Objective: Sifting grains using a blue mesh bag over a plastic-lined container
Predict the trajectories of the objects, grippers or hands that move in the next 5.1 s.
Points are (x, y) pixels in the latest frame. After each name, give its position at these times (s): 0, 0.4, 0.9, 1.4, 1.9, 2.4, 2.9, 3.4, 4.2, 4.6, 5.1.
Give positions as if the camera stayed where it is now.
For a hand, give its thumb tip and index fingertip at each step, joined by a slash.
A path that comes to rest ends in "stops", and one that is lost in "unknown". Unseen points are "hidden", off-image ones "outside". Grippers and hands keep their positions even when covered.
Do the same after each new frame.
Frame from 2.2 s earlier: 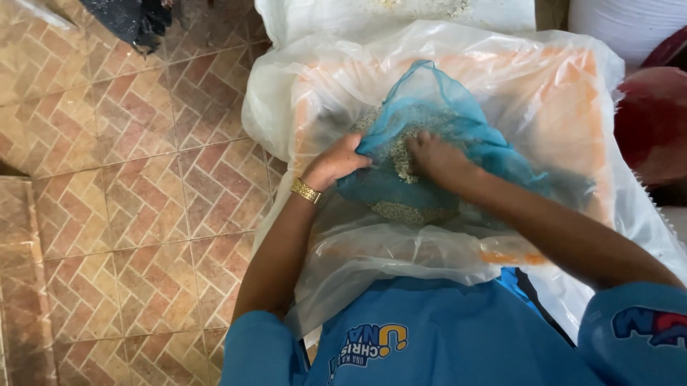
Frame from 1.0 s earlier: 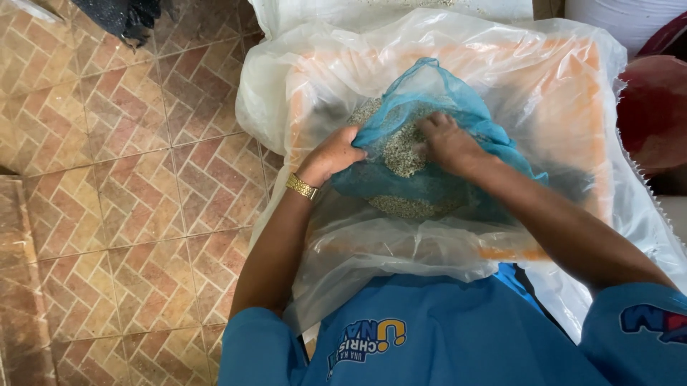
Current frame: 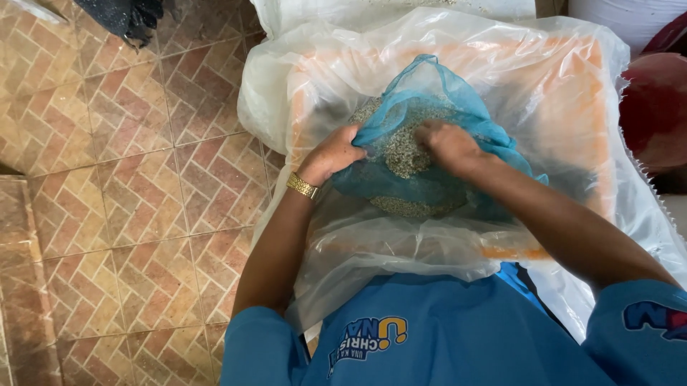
blue mesh bag: (426, 137) (425, 138) (426, 137) (428, 136) (431, 135) (427, 136) (426, 136) (431, 135) (433, 142) (434, 144) (449, 141)
left hand: (372, 152)/(373, 132) (373, 153)/(374, 135) (372, 155)/(373, 135) (374, 155)/(374, 131) (374, 155)/(377, 132) (377, 156)/(380, 134) (375, 154)/(376, 132) (376, 155)/(377, 132) (374, 147)/(375, 124) (385, 150)/(388, 122) (400, 139)/(401, 115)
right hand: (423, 150)/(425, 145) (422, 148)/(422, 126) (420, 130)/(419, 126) (411, 151)/(413, 142) (398, 170)/(396, 156) (412, 138)/(421, 133) (418, 150)/(420, 143) (400, 170)/(397, 154) (429, 156)/(430, 140) (445, 134)/(448, 131) (488, 167)/(498, 136)

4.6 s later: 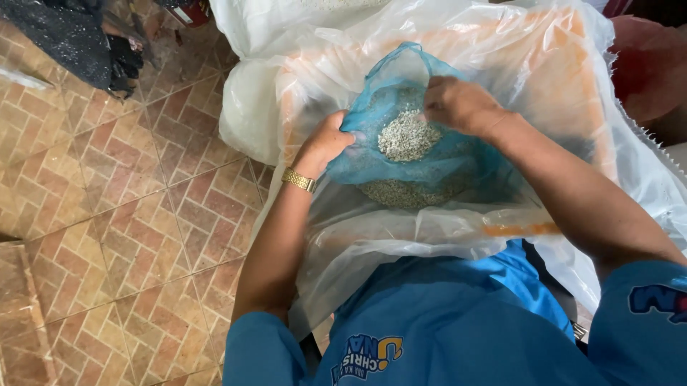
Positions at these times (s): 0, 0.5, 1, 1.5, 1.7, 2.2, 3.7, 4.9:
blue mesh bag: (413, 127) (429, 124) (433, 112) (434, 105) (427, 115) (427, 119) (440, 118) (443, 111)
left hand: (366, 139)/(365, 114) (378, 126)/(376, 105) (381, 126)/(380, 106) (389, 123)/(379, 107) (386, 121)/(394, 106) (380, 123)/(390, 104) (386, 129)/(379, 114) (373, 128)/(366, 113)
right hand: (423, 116)/(424, 113) (472, 146)/(476, 115) (478, 104)/(466, 83) (478, 90)/(460, 60) (453, 110)/(445, 98) (449, 112)/(441, 106) (469, 101)/(447, 82) (484, 93)/(461, 67)

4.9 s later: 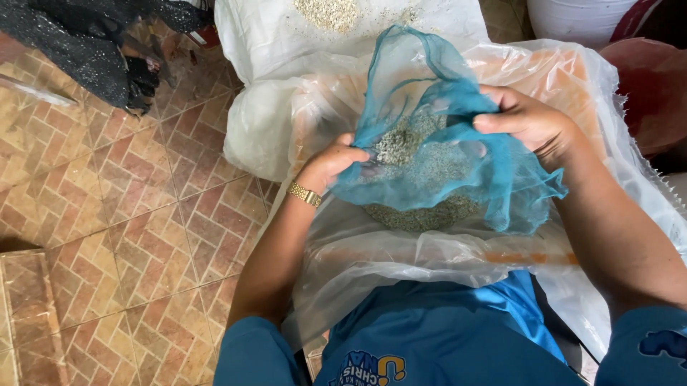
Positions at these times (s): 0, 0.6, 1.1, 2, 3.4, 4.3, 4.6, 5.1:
blue mesh bag: (435, 142) (415, 149) (420, 150) (426, 140) (404, 146) (422, 144) (401, 134) (415, 142)
left hand: (366, 155)/(361, 138) (377, 153)/(378, 137) (377, 157)/(372, 138) (367, 169)/(355, 153) (379, 137)/(367, 137) (362, 142)/(358, 147) (360, 123)/(358, 118) (363, 139)/(356, 136)
right hand: (473, 129)/(450, 101) (434, 154)/(427, 144) (439, 139)/(427, 122) (452, 127)/(434, 101) (423, 141)/(419, 132) (445, 137)/(421, 117) (428, 143)/(429, 124) (441, 142)/(424, 115)

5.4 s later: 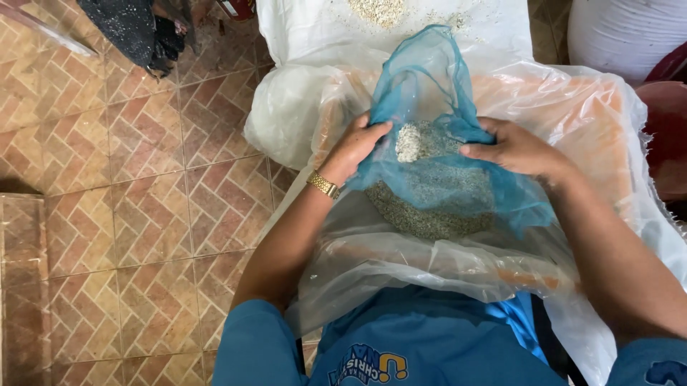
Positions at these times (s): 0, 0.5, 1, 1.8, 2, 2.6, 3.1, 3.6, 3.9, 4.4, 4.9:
blue mesh bag: (440, 139) (438, 140) (460, 150) (452, 153) (464, 151) (434, 148) (476, 152) (447, 151) (464, 148) (445, 134) (452, 145)
left hand: (397, 123)/(388, 119) (392, 118)/(391, 120) (396, 143)/(392, 146) (401, 137)/(390, 128) (408, 140)/(394, 128) (407, 125)/(407, 127) (408, 154)/(402, 154) (412, 137)/(431, 128) (401, 145)/(402, 146) (418, 124)/(415, 113) (406, 132)/(400, 123)
right hand: (465, 149)/(456, 128) (453, 152)/(455, 132) (504, 149)/(474, 122) (476, 160)/(458, 134) (490, 159)/(473, 130) (451, 163)/(446, 147) (523, 150)/(502, 124) (474, 159)/(470, 145) (499, 150)/(477, 123) (476, 146)/(478, 131) (477, 145)/(467, 126)

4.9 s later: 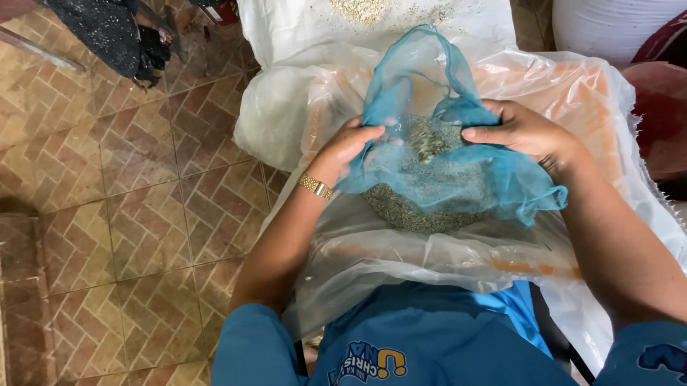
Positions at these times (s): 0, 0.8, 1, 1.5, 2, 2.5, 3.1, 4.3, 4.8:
blue mesh bag: (438, 139) (427, 136) (427, 141) (449, 137) (451, 125) (441, 136) (438, 133) (437, 125) (441, 134)
left hand: (391, 129)/(386, 120) (409, 123)/(399, 128) (390, 119)/(407, 106) (401, 133)/(384, 120) (424, 124)/(410, 112) (392, 126)/(388, 118) (400, 122)/(397, 122) (401, 112)/(404, 109) (399, 123)/(388, 111)
right hand: (462, 138)/(452, 119) (453, 144)/(456, 128) (447, 150)/(447, 132) (483, 132)/(469, 104) (476, 129)/(476, 119) (469, 134)/(458, 115) (463, 136)/(459, 121) (463, 136)/(458, 120) (469, 137)/(460, 113)

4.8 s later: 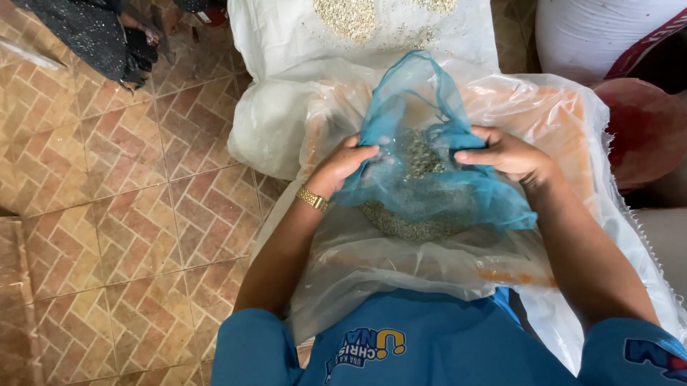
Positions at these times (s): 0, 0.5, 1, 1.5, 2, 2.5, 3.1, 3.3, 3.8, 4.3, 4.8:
blue mesh bag: (429, 155) (428, 154) (441, 158) (434, 156) (436, 155) (427, 159) (431, 158) (443, 160) (427, 155) (433, 155) (428, 152)
left hand: (390, 147)/(379, 132) (392, 146)/(385, 138) (373, 154)/(379, 141) (369, 148)/(381, 143) (367, 154)/(368, 144) (390, 154)/(391, 149) (384, 153)/(388, 144) (374, 156)/(376, 143) (393, 149)/(395, 153) (388, 151)/(388, 138) (389, 150)/(390, 143)
right hand: (455, 158)/(447, 135) (453, 160)/(442, 139) (462, 158)/(450, 135) (444, 155)/(454, 155) (467, 154)/(458, 148) (450, 160)/(445, 145) (466, 161)/(453, 138) (489, 165)/(475, 137) (454, 158)/(449, 145) (462, 161)/(449, 137) (461, 159)/(452, 144)

